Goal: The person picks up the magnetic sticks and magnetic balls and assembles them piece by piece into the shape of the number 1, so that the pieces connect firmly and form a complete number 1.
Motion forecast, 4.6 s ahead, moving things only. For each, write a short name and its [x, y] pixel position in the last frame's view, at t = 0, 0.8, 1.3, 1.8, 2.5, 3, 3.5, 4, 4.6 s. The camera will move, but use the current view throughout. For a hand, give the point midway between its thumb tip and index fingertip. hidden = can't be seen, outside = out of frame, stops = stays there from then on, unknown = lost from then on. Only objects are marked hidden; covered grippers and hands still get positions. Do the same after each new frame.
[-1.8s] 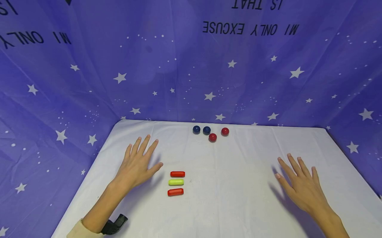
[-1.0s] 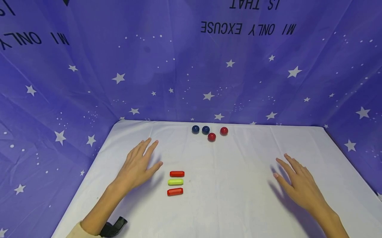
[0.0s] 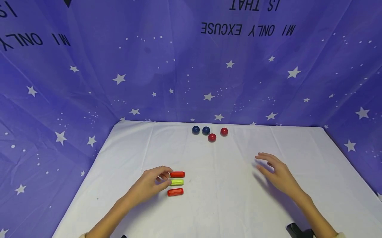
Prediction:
red magnetic stick: [175, 192] [175, 192] [175, 192] [175, 192] [176, 192] [176, 192] [182, 190] [195, 182] [210, 171]
left hand: [171, 180] [175, 191] [177, 192] [178, 193] [177, 193] [177, 193] [184, 191] [197, 184] [211, 172]
right hand: [257, 163] [241, 152] [233, 145] [229, 137] [224, 131] stops

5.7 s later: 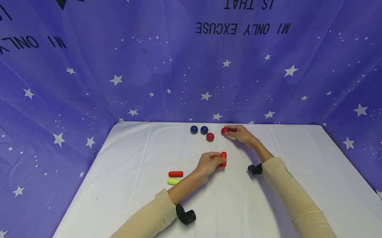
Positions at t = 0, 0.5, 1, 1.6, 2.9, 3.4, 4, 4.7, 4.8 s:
red magnetic stick: [224, 159] [226, 156] [229, 153] [230, 152] [230, 146] stops
left hand: [224, 158] [227, 155] [230, 152] [231, 151] [231, 145] stops
right hand: [225, 130] [225, 131] [227, 131] [228, 133] stops

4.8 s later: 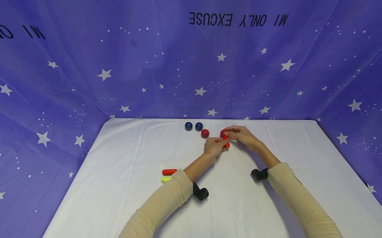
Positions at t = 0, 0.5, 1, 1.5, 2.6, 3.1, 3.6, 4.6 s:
red magnetic ball: [205, 134] [205, 134] [205, 133] [205, 133] [204, 133] [213, 137] [223, 147] [229, 153]
left hand: [227, 141] [225, 142] [209, 131] [204, 133] [204, 132] [212, 138] [224, 149] [228, 154]

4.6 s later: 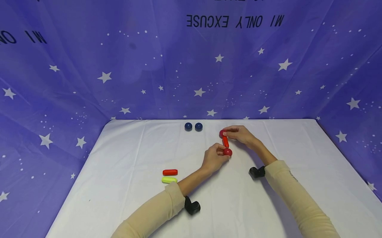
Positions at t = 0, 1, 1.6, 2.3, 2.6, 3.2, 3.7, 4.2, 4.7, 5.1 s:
right hand: [223, 133] [223, 133] [223, 133] [223, 133] [223, 133] [223, 133] [225, 132] [227, 150] stops

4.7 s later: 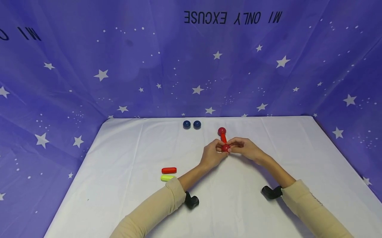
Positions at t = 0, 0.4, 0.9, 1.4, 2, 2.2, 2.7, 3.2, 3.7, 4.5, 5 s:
red magnetic stick: [169, 171] [169, 171] [169, 171] [169, 171] [169, 170] [169, 170] [182, 164] [209, 163] [224, 164] [229, 160] [230, 160]
left hand: [226, 150] [221, 148] [198, 150] [173, 166] [168, 171] [168, 171] [182, 166] [209, 164] [223, 164] [230, 161] [230, 160]

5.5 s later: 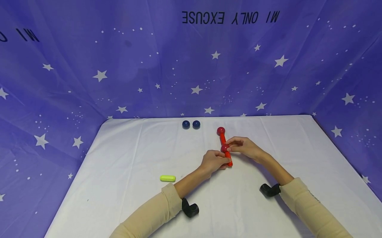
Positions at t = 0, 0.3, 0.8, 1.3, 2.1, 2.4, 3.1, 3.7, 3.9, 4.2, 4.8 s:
blue magnetic ball: [196, 124] [196, 124] [196, 124] [196, 124] [196, 124] [196, 124] [196, 124] [197, 124] [197, 123] [199, 124] [209, 138]
left hand: [229, 160] [229, 160] [229, 160] [229, 160] [225, 159] [210, 142] [197, 123] [196, 124] [197, 123] [199, 124] [210, 138]

